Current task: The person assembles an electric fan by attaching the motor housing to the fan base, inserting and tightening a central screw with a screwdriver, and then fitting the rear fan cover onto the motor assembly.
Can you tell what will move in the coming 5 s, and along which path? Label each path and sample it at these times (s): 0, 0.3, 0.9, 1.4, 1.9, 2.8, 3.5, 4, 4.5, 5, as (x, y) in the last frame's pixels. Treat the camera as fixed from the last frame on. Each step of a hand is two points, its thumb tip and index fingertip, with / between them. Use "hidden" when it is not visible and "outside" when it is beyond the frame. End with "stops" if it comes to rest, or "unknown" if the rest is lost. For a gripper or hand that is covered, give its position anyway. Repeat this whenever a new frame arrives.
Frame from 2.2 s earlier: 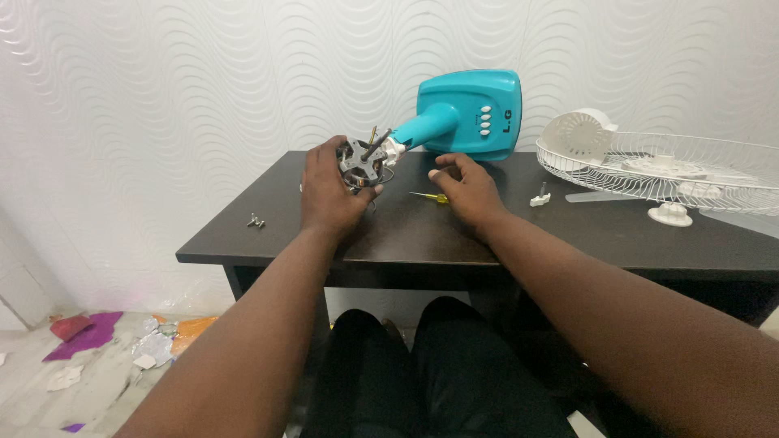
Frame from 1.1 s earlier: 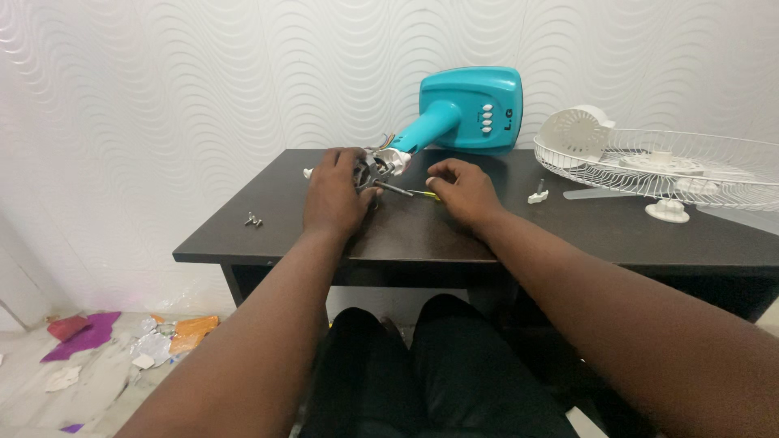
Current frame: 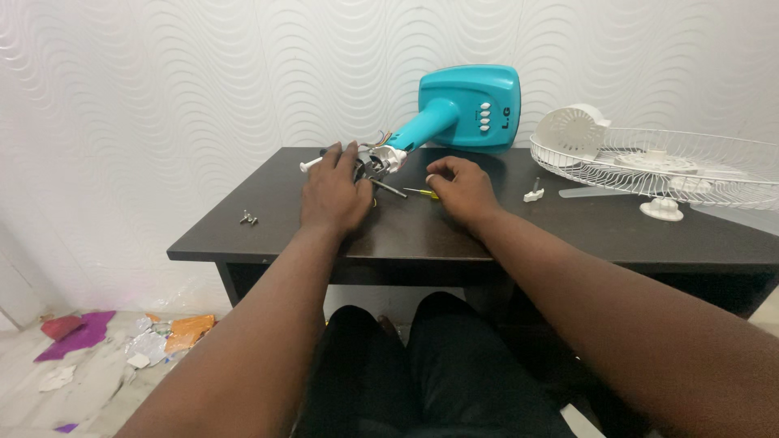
white wing-knob screw: (533, 195) (533, 195) (533, 195) hidden hidden (437, 154) (390, 116) (399, 123) (396, 125) hidden
left hand: (362, 181)/(351, 142) (369, 178)/(356, 142) (407, 179)/(402, 153) (399, 180)/(393, 154) (399, 178)/(394, 155) (418, 143)/(413, 131) (390, 116)/(385, 111) (386, 123)/(399, 117) (394, 129)/(394, 118) (406, 129)/(392, 108)
right hand: (430, 179)/(432, 171) (442, 172)/(443, 166) (477, 166)/(482, 156) (507, 178)/(547, 158) (528, 125)/(538, 110) (452, 152)/(452, 138) (476, 164)/(475, 165) (466, 166)/(468, 167) (461, 171)/(464, 173) (462, 171)/(464, 173)

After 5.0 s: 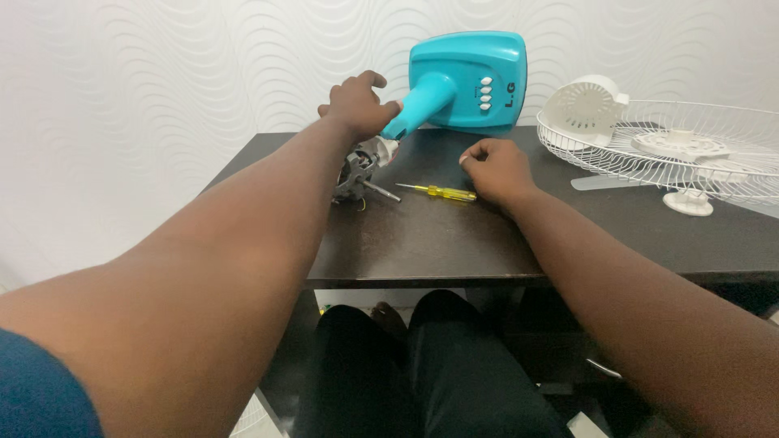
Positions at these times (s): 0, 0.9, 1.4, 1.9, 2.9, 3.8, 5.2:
left hand: (398, 112)/(381, 87) (395, 115)/(395, 111) (388, 123)/(401, 111) (388, 121)/(396, 113) (395, 117)/(393, 98) (391, 118)/(394, 114) (379, 118)/(387, 101)

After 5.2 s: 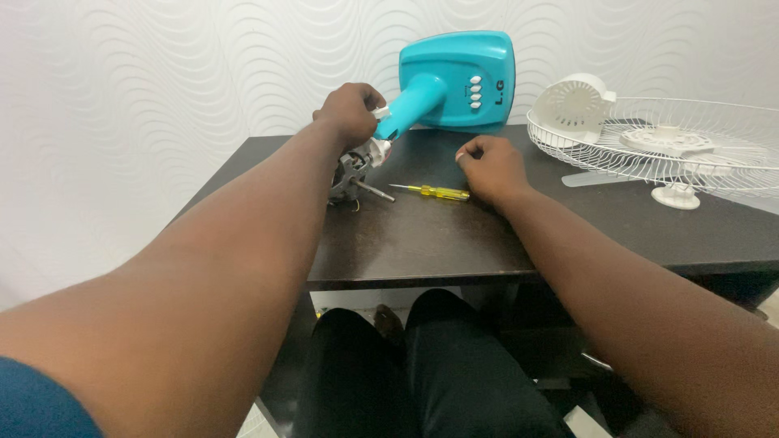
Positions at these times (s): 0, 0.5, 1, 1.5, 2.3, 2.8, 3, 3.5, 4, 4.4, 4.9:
round white perforated motor cover plate: (666, 140) (666, 140) (666, 140) (666, 140) (666, 140) (707, 135) (710, 133) (730, 127) (720, 77) (593, 72) (439, 131)
left hand: (372, 122)/(379, 105) (372, 118)/(379, 106) (385, 102)/(393, 89) (473, 88)/(478, 81) (630, 144)/(624, 149) (679, 149)/(656, 137) (672, 155)/(660, 144) (689, 132)/(673, 131) (678, 60)/(663, 79) (559, 52)/(541, 82) (416, 131)/(398, 112)
right hand: (460, 157)/(462, 158) (462, 156)/(464, 155) (463, 152)/(467, 153) (523, 103)/(521, 108) (716, 137)/(713, 137) (729, 160)/(702, 136) (729, 158)/(705, 135) (742, 107)/(742, 115) (751, 61)/(758, 72) (609, 81)/(626, 76) (460, 158)/(479, 129)

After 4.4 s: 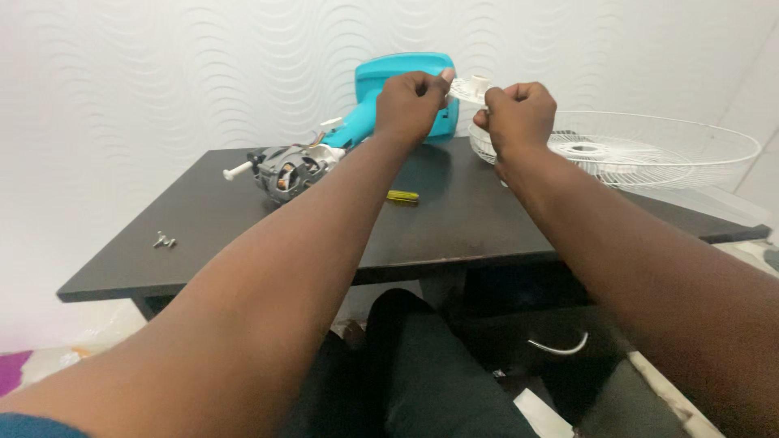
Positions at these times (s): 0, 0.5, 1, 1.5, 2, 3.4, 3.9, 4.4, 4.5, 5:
grey metal fan motor: (287, 175) (287, 175) (287, 175) (287, 175) (268, 188) (261, 186) (264, 182) (259, 181) (257, 180) (248, 184)
round white perforated motor cover plate: (470, 90) (357, 138) (318, 163) (315, 195) (317, 196) (290, 191) (289, 186) (286, 192) (284, 191) (276, 189)
left hand: (450, 75)/(442, 99) (339, 139)/(324, 123) (288, 148)/(295, 174) (289, 183)/(286, 195) (262, 179)/(211, 176) (277, 194)/(248, 187) (270, 190)/(267, 197) (263, 190)/(258, 192) (262, 187)/(259, 190) (229, 189)/(216, 188)
right hand: (492, 98)/(503, 95) (381, 163)/(398, 139) (362, 170)/(372, 151) (353, 181)/(351, 162) (350, 183)/(345, 172) (310, 196)/(319, 169) (304, 195)/(312, 177) (301, 198)/(307, 178) (301, 195)/(304, 178) (301, 198)/(293, 183)

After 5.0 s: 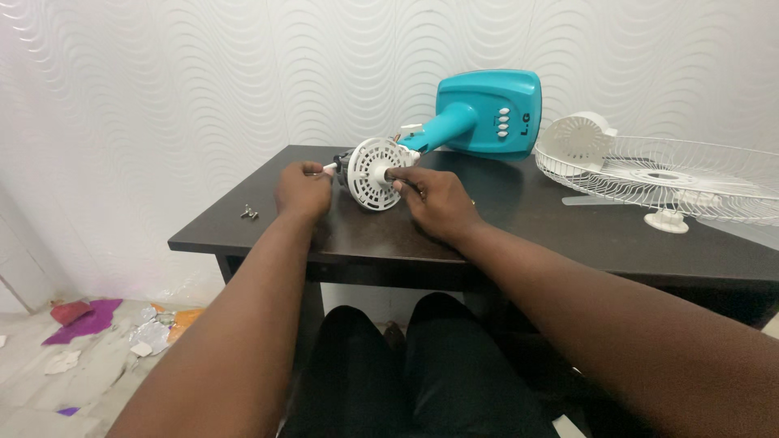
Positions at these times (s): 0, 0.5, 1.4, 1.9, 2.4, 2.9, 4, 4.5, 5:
grey metal fan motor: (344, 170) (346, 172) (387, 182) (398, 177) (396, 171) (393, 168) (393, 168) stops
round white perforated motor cover plate: (379, 174) (379, 174) (406, 150) (405, 143) (399, 139) (394, 139) (394, 141) (392, 124) (390, 117)
left hand: (329, 172)/(318, 171) (248, 193)/(238, 202) (296, 169)/(286, 181) (297, 165)/(289, 176) (377, 117)/(375, 113) (383, 128)/(383, 120) (375, 144)/(384, 133) (381, 134)/(378, 124) (376, 117)/(376, 124)
right hand: (396, 186)/(389, 172) (398, 186)/(390, 175) (427, 126)/(434, 131) (413, 103)/(422, 109) (401, 101)/(409, 105) (397, 115)/(402, 107) (396, 117)/(401, 107) (397, 108)/(398, 112) (399, 102)/(393, 112)

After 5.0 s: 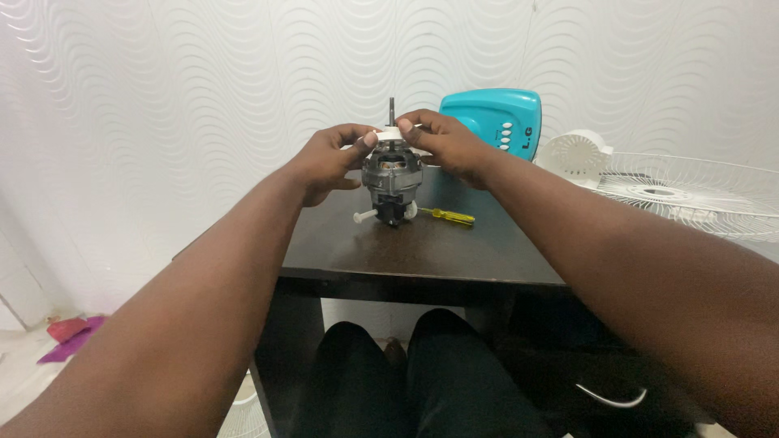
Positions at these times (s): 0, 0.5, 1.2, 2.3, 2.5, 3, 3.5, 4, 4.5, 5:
grey metal fan motor: (392, 179) (433, 215) (416, 195) (414, 197) (415, 197) (411, 188) (392, 185) (395, 192) (392, 187) (390, 186)
round white perforated motor cover plate: (391, 135) (407, 174) (414, 153) (417, 158) (417, 160) (409, 158) (398, 154) (400, 157) (395, 155) (393, 155)
yellow screwdriver: (443, 214) hidden hidden hidden hidden hidden hidden hidden (439, 217) (479, 142)
left hand: (378, 135)/(377, 141) (390, 188)/(391, 189) (397, 152)/(399, 159) (397, 164)/(401, 169) (405, 172)/(402, 171) (418, 198)/(391, 162) (398, 198)/(379, 149) (407, 203)/(372, 140) (407, 201)/(339, 146) (406, 201)/(346, 153)
right hand: (400, 121)/(394, 131) (400, 181)/(406, 164) (428, 159)/(428, 154) (431, 172)/(440, 134) (432, 174)/(445, 132) (424, 166)/(438, 134) (406, 183)/(424, 144) (411, 188)/(435, 141) (449, 212)/(469, 207) (484, 126)/(491, 125)

